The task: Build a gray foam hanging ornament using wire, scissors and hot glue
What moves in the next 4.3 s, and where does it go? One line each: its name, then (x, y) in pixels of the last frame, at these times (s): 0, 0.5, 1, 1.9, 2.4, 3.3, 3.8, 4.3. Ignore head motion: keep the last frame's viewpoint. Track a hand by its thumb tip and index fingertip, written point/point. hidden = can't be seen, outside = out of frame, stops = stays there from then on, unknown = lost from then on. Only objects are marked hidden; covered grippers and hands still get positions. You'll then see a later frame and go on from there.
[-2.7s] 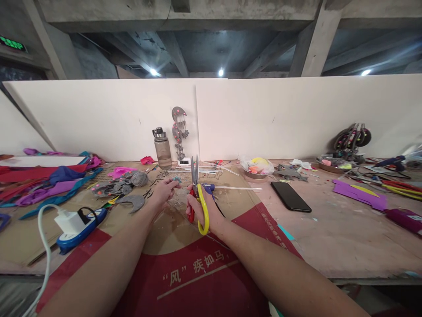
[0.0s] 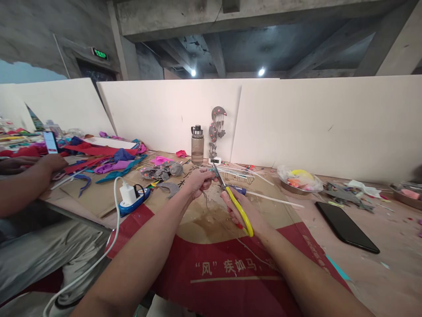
scissors with red and yellow handles: hidden (228, 192) (227, 190) (227, 192) (236, 189) (247, 185) (234, 187) (231, 189)
small gray foam piece on twine: (212, 172) (211, 172) (211, 172) (212, 172) (212, 171) (231, 186) (219, 171) (219, 170)
left hand: (217, 175)/(214, 180) (217, 176)/(214, 179) (216, 176)/(214, 179) (216, 176)/(214, 178) (216, 175)/(213, 175) (233, 187)/(228, 190) (223, 170)/(219, 177) (223, 171)/(219, 177)

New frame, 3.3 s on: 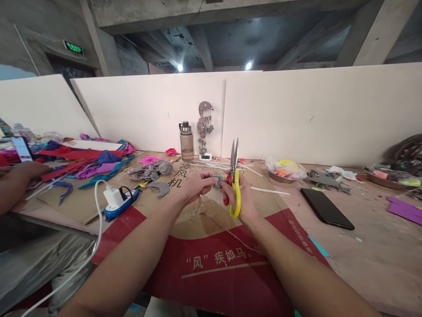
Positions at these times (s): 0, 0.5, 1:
scissors with red and yellow handles: (234, 178) (221, 181) (219, 183)
small gray foam piece on twine: (218, 180) (206, 166) (206, 166)
left hand: (220, 181)/(216, 184) (210, 165)/(207, 173) (210, 166)/(207, 172)
right hand: (220, 180)/(225, 173) (213, 183)/(214, 187) (212, 186)/(211, 188)

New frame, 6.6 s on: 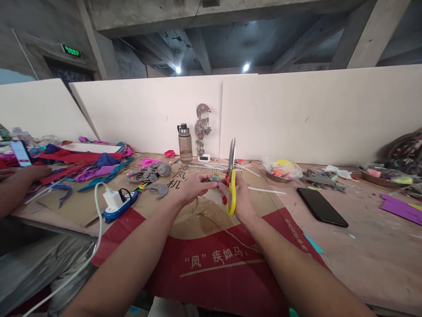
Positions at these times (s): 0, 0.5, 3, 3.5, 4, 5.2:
scissors with red and yellow handles: (231, 175) hidden hidden hidden (224, 181) (217, 184)
small gray foam piece on twine: (215, 180) (207, 175) (201, 168) (202, 168) (205, 167) (198, 168)
left hand: (219, 183)/(214, 186) (212, 172)/(208, 175) (206, 173)/(199, 175) (206, 172)/(200, 174) (206, 170)/(207, 162) (207, 171)/(203, 173)

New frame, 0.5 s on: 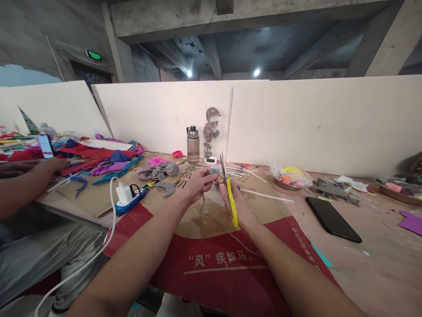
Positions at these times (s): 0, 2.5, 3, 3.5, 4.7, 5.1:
small gray foam piece on twine: (215, 177) (210, 169) (210, 170) (214, 169) (206, 170) (207, 170)
left hand: (220, 175)/(216, 177) (214, 174)/(207, 177) (214, 174)/(208, 176) (215, 172)/(215, 164) (215, 173)/(211, 175) (216, 175)/(213, 177)

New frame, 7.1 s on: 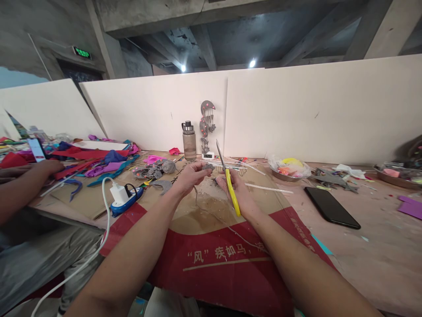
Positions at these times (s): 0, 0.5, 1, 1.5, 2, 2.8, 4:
scissors with red and yellow handles: (228, 174) (237, 176) (222, 181) stops
right hand: (217, 179)/(220, 174) (225, 177)/(227, 171) (214, 184)/(215, 178) stops

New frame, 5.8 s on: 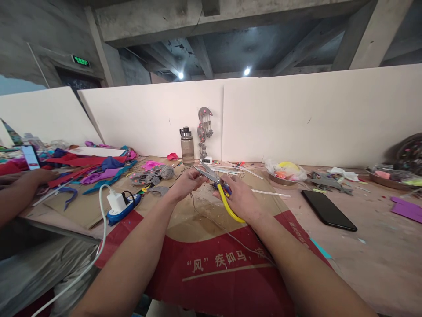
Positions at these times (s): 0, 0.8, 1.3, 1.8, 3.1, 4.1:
small gray foam piece on twine: (201, 174) (204, 172) (204, 173) (212, 211) (198, 203) (197, 203)
left hand: (210, 178)/(209, 180) (209, 175)/(207, 175) (209, 175)/(204, 179) (210, 205)/(210, 205) (209, 168)/(210, 173) (216, 184)/(219, 184)

